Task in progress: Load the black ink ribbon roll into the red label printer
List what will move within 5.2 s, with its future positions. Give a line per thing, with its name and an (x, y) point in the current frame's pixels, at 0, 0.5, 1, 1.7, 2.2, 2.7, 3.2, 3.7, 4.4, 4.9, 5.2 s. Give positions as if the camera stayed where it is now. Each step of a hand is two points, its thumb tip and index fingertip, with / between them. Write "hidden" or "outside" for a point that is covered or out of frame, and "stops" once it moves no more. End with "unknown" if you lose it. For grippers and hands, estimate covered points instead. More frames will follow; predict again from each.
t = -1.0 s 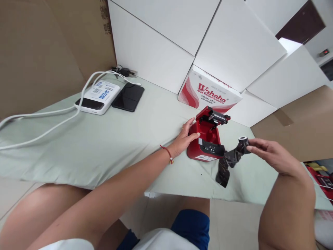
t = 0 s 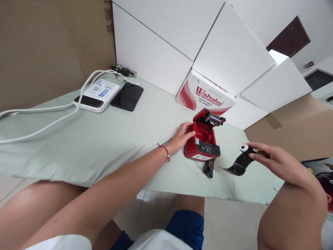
black ink ribbon roll: (209, 167) (209, 167) (209, 167) (209, 167) (209, 167) (209, 167) (209, 167) (209, 167) (212, 137) (205, 139) (203, 130)
black ink ribbon roll: (246, 152) (204, 137) (203, 140) (203, 140) (203, 140) (203, 140) (212, 134) (226, 165) (217, 173) stops
left hand: (194, 132)/(194, 124) (194, 132)/(193, 125) (194, 131)/(193, 124) (193, 126)/(201, 133) (197, 141)/(196, 118) (198, 141)/(197, 121) (197, 138)/(195, 119) (189, 128)/(194, 125) (199, 138)/(196, 123) stops
right hand: (246, 154)/(241, 147) (204, 137)/(198, 136) (219, 118)/(214, 114) (219, 143)/(210, 142) (217, 158)/(210, 152) (211, 136)/(208, 136) (216, 138)/(213, 132) (221, 155)/(218, 151) (215, 138)/(210, 131) (204, 136)/(200, 138) (222, 112)/(221, 106)

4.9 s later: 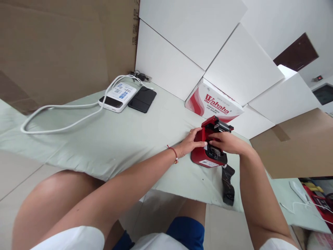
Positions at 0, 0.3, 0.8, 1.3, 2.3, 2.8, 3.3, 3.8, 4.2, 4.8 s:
black ink ribbon roll: (212, 144) (211, 135) (211, 135) (211, 135) (211, 135) (211, 135) (211, 135) (211, 135) (211, 144) (224, 179)
left hand: (207, 143)/(204, 128) (208, 143)/(205, 128) (208, 142)/(208, 134) (215, 164)/(218, 156) (208, 146)/(215, 139) (208, 147)/(212, 134) (203, 147)/(200, 123) (204, 147)/(202, 128) stops
right hand: (211, 141)/(207, 142) (230, 120)/(230, 113) (223, 133)/(225, 132) (219, 163)/(216, 161) (220, 152)/(214, 147) (220, 152)/(215, 147) (219, 166)/(212, 161) (220, 149)/(214, 148) (210, 145)/(206, 143) (222, 162)/(217, 159)

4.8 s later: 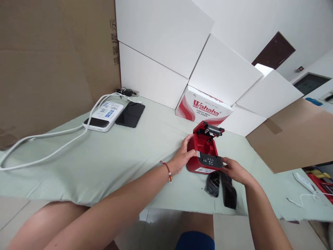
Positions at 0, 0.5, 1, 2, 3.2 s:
black ink ribbon roll: (226, 178) (228, 176) (216, 151) hidden hidden
left hand: (197, 153)/(193, 135) (197, 153)/(195, 136) (198, 153)/(195, 136) (206, 175)/(216, 171) (200, 153)/(191, 128)
right hand: (219, 165)/(215, 163) (233, 178)/(229, 173) (219, 153)/(214, 148) (220, 129)/(216, 129) (220, 160)/(212, 155)

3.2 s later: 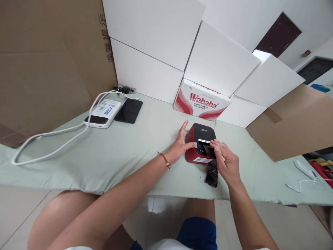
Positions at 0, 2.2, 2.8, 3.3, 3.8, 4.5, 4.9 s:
black ink ribbon roll: (212, 175) (215, 143) (202, 142) (200, 142) (203, 142) (197, 141) (197, 141)
left hand: (197, 144)/(188, 121) (196, 143)/(193, 127) (192, 166)/(202, 154) (188, 164)/(199, 155) (190, 163)/(203, 148) (194, 162)/(204, 148) (193, 161)/(201, 158)
right hand: (216, 150)/(208, 146) (220, 144)/(215, 138) (202, 143)/(197, 140) (203, 144)/(197, 141) (201, 143)/(198, 146) (212, 148)/(208, 142) (229, 132)/(228, 127)

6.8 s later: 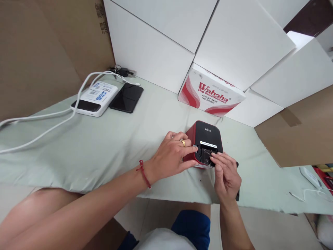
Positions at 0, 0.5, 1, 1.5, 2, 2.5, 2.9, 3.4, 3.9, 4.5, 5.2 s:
black ink ribbon roll: hidden (204, 141) (223, 138) (211, 177) stops
black ink ribbon roll: (237, 167) (237, 167) (237, 167) (230, 166) (217, 151) (203, 135) (204, 142) stops
left hand: (197, 162)/(197, 150) (196, 162)/(196, 149) (180, 151)/(198, 144) (172, 156)/(174, 164) (181, 158)/(183, 164) (186, 164)/(206, 157) (186, 168)/(208, 163) (187, 170)/(206, 164) (183, 155)/(204, 140) (183, 152)/(200, 149) (186, 149)/(196, 151)
right hand: (216, 166)/(209, 159) (205, 139)/(201, 136) (225, 142)/(222, 132) (231, 161)/(228, 153) unknown

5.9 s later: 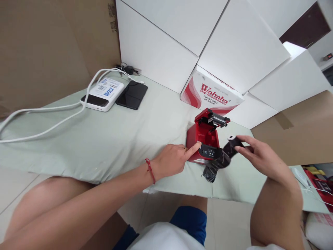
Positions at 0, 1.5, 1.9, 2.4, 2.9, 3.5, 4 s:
black ink ribbon roll: (210, 173) (207, 142) stops
black ink ribbon roll: (234, 144) (223, 175) stops
left hand: (180, 156)/(199, 144) (193, 164)/(210, 158) (197, 168)/(211, 164) (195, 162)/(213, 157) (186, 149)/(208, 136) (185, 143)/(200, 146) (182, 149)/(198, 146)
right hand: (235, 146)/(231, 140) (205, 140)/(202, 143) (222, 120)/(219, 112) (216, 146)/(210, 144) (218, 147)/(209, 142) (218, 165)/(212, 159) (214, 151)/(217, 162)

